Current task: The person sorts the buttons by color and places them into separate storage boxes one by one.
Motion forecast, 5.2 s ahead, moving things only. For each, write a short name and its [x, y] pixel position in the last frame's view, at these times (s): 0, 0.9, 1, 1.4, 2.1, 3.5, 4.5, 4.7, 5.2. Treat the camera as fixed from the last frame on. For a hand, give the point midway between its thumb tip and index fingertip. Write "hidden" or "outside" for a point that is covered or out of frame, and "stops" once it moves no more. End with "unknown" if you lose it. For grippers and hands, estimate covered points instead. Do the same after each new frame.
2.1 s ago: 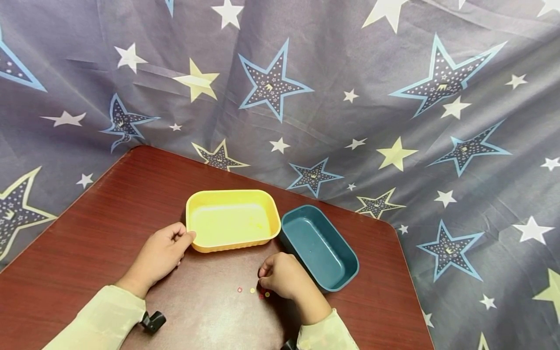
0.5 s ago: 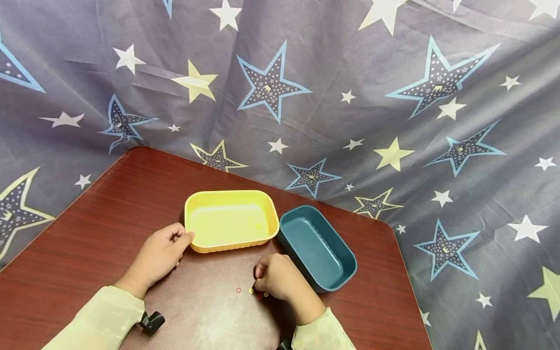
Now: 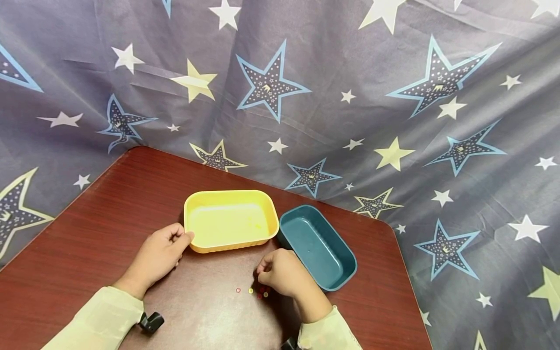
small red button: hidden [281, 242] [282, 242] [295, 231] [302, 227] [296, 238] stops
right hand: [256, 275] [276, 244] [278, 242] [289, 231] [296, 230] [294, 241] [266, 288] stops

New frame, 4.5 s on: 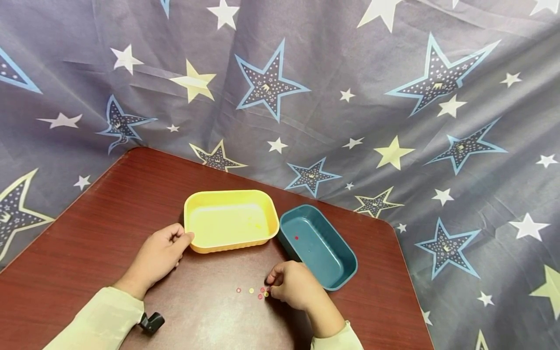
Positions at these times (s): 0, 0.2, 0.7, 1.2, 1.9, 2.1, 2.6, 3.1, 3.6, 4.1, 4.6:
small red button: [269, 290] hidden hidden hidden hidden [272, 278] [300, 244] [307, 233] [305, 231] [300, 239] [300, 239]
right hand: [266, 288] [265, 288] [264, 291] [264, 292] [265, 285] [270, 276] [293, 242] [301, 232] [300, 234] [299, 235] [300, 230]

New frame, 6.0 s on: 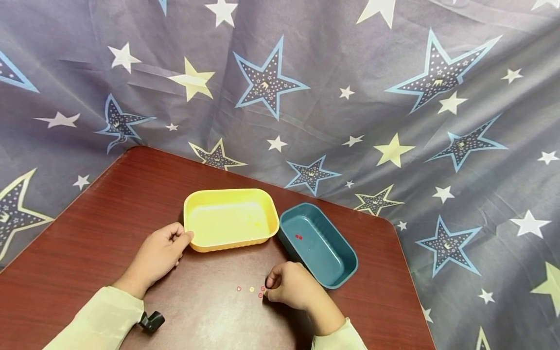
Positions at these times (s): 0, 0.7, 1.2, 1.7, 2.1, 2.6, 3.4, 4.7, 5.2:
small yellow button: [265, 293] hidden hidden [270, 290] [271, 288] [272, 277] [275, 237] [261, 206] hidden
right hand: [265, 291] [263, 295] [265, 296] [267, 291] [267, 288] [269, 277] [271, 236] [256, 209] [260, 210]

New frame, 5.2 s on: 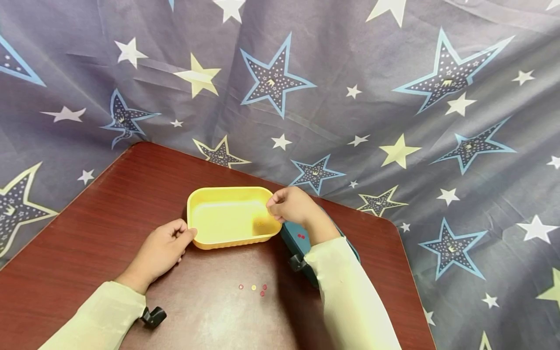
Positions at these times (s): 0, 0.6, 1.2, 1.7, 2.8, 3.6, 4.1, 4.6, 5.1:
small yellow button: [254, 287] [254, 287] [254, 287] [254, 287] hidden hidden [262, 254] [265, 226] [264, 205]
right hand: [263, 209] [270, 240] [255, 283] [251, 287] [249, 290] [250, 283] [258, 256] [263, 225] [260, 203]

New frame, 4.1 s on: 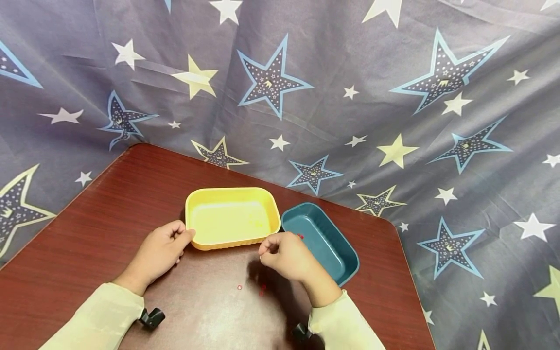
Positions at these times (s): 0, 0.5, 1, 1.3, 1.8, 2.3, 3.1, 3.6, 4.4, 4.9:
small yellow button: [261, 255] [264, 227] [263, 205] [259, 204] hidden hidden hidden hidden hidden hidden
right hand: [256, 257] [262, 226] [258, 204] [255, 204] [257, 208] [257, 236] [237, 288] stops

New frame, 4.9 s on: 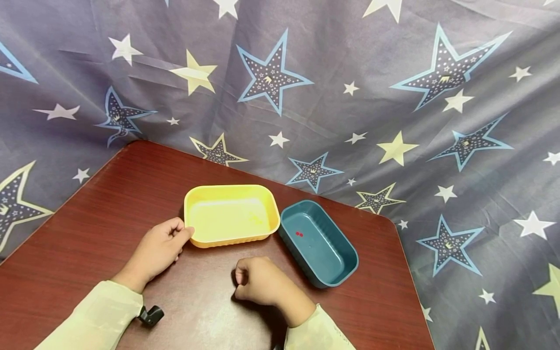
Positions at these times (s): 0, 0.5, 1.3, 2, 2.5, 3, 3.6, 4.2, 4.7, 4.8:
small red button: hidden [254, 267] [305, 225] hidden hidden [309, 233] stops
right hand: [238, 286] [252, 268] [298, 223] [300, 227] [290, 238] [273, 264] [261, 282] stops

